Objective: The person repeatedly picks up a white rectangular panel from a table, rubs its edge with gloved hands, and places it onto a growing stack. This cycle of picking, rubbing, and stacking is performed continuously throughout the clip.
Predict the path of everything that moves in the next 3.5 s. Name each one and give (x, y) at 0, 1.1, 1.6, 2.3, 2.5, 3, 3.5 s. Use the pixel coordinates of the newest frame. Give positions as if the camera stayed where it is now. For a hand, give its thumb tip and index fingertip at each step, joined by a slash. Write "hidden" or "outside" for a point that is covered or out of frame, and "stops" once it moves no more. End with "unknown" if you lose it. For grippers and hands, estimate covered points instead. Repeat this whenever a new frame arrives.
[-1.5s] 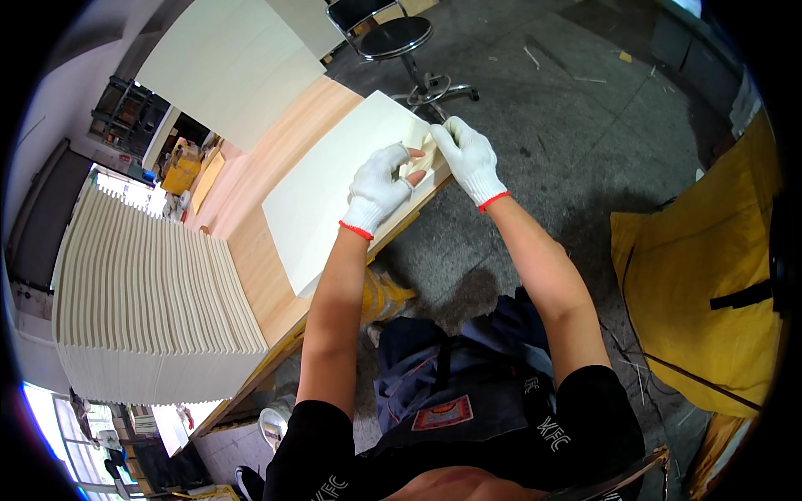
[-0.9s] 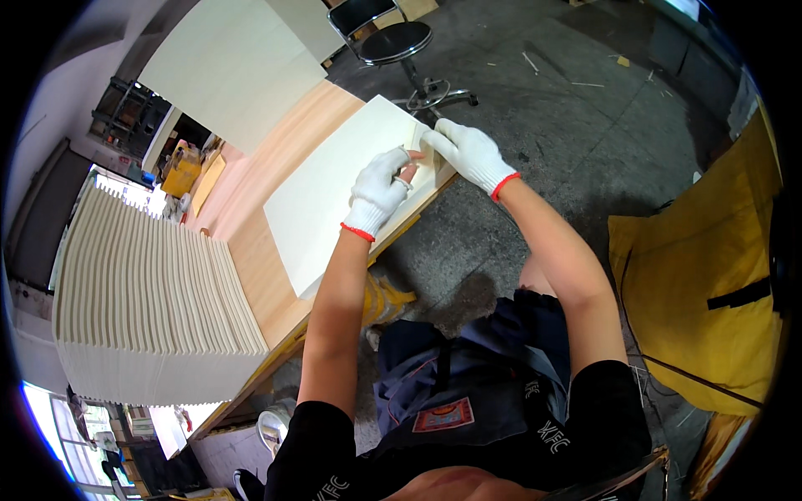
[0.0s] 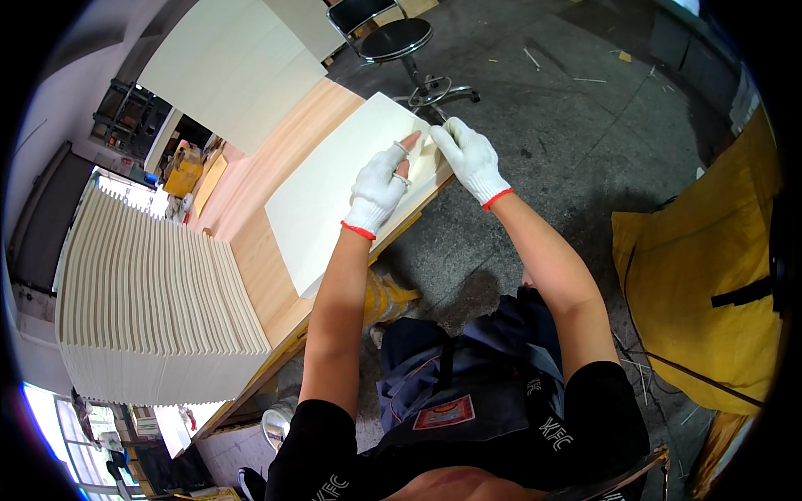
white paper sheaf: (345, 185) (284, 146) (186, 235) (140, 111) (165, 68) hidden (69, 314)
left hand: (409, 166)/(416, 151) (277, 170)/(271, 162) (181, 252)/(175, 245) (209, 206)/(140, 164) (127, 284)/(32, 261) unknown
right hand: (436, 128)/(445, 141) (382, 174)/(399, 166) (304, 306)/(297, 247) (313, 217)/(287, 175) (270, 140)/(284, 45) unknown

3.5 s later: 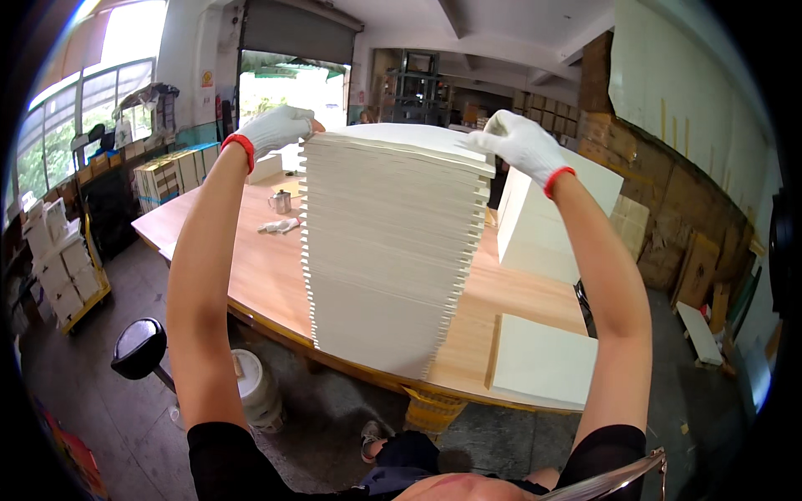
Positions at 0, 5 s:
left hand: (317, 132)/(316, 137) (371, 130)/(363, 125)
right hand: (467, 139)/(490, 146) (489, 206)/(493, 183)

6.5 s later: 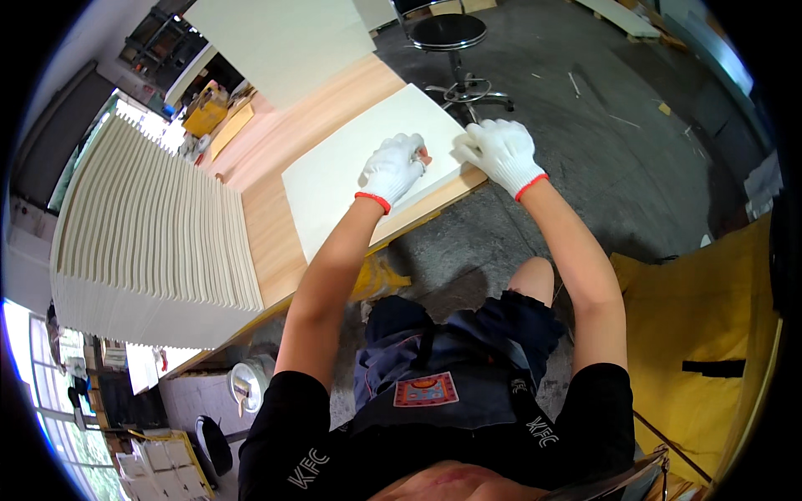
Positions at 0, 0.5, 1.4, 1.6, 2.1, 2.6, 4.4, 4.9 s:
left hand: (423, 160)/(421, 153) (426, 157)/(435, 146) (435, 168)/(436, 147) (438, 169)/(436, 148) (433, 161)/(437, 144) (443, 166)/(440, 149) (439, 168)/(439, 149) (429, 155)/(441, 148)
right hand: (458, 147)/(475, 141) (459, 125)/(463, 131) (460, 129)/(464, 134) (460, 129)/(463, 133) (459, 130)/(466, 137) (458, 130)/(466, 137) (459, 129)/(466, 137) (452, 140)/(464, 140)

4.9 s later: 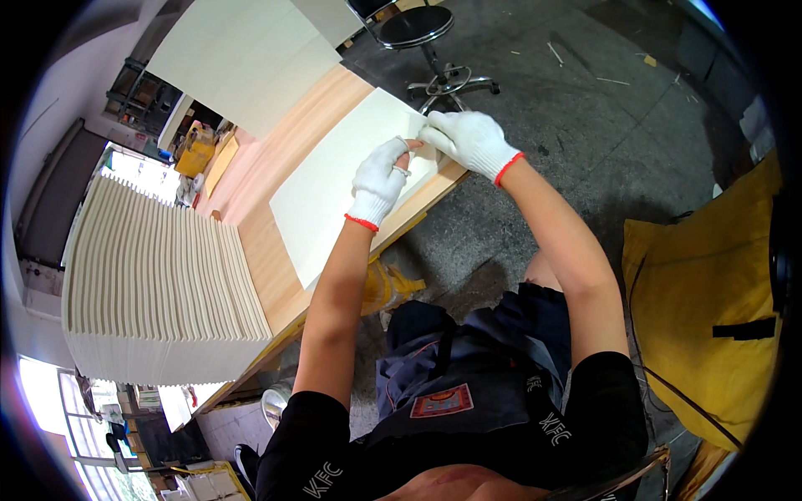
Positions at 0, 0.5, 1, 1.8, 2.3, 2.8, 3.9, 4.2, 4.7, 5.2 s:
white paper sheaf: (345, 179) (344, 179) (344, 179) (345, 179) (344, 182) (193, 207) (145, 113) (180, 17) (26, 300) (68, 339)
left hand: (405, 157)/(417, 146) (420, 168)/(415, 149) (418, 164)/(417, 148) (421, 166)/(416, 149) (404, 179)/(409, 138) (205, 212)/(204, 203) (200, 163)/(148, 158) (106, 265)/(28, 263) (37, 348)/(33, 336) (82, 355)/(82, 347)
right hand: (425, 136)/(439, 133) (432, 123)/(439, 130) (430, 126)/(438, 132) (431, 125)/(440, 130) (468, 113)/(477, 116) (304, 260)/(311, 215) (315, 225)/(280, 187) (236, 106)/(264, 2) (33, 223)/(36, 209) (48, 283)/(64, 254)

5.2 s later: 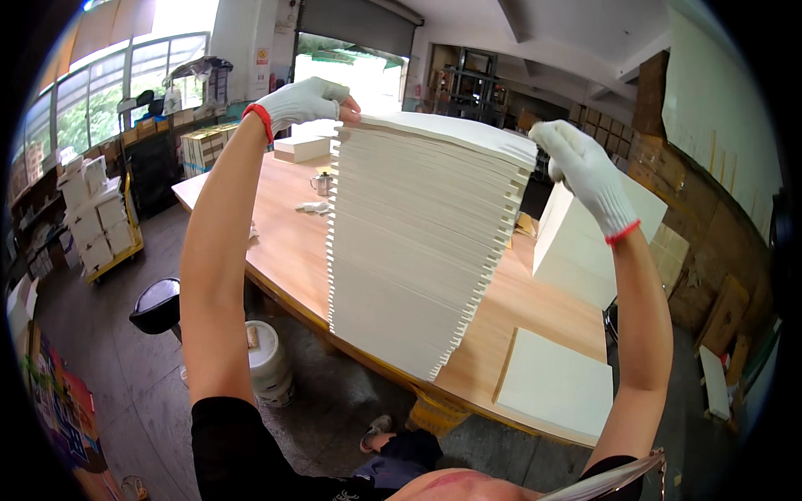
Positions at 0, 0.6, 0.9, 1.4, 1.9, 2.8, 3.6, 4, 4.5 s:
white paper sheaf: (445, 132) (444, 129) (443, 132) (518, 157) hidden hidden hidden hidden hidden
left hand: (352, 116)/(349, 111) (347, 125)/(349, 115) (347, 126)/(349, 119) (280, 141)/(280, 126) (482, 444)/(503, 445) (585, 416)/(591, 412) (581, 422)/(590, 414) (582, 419)/(589, 414) (587, 415)/(594, 410)
right hand: (536, 130)/(537, 151) (511, 164)/(512, 164) (511, 168)/(511, 169) (577, 239)/(575, 213) (614, 430)/(612, 438) (613, 415)/(604, 418) stops

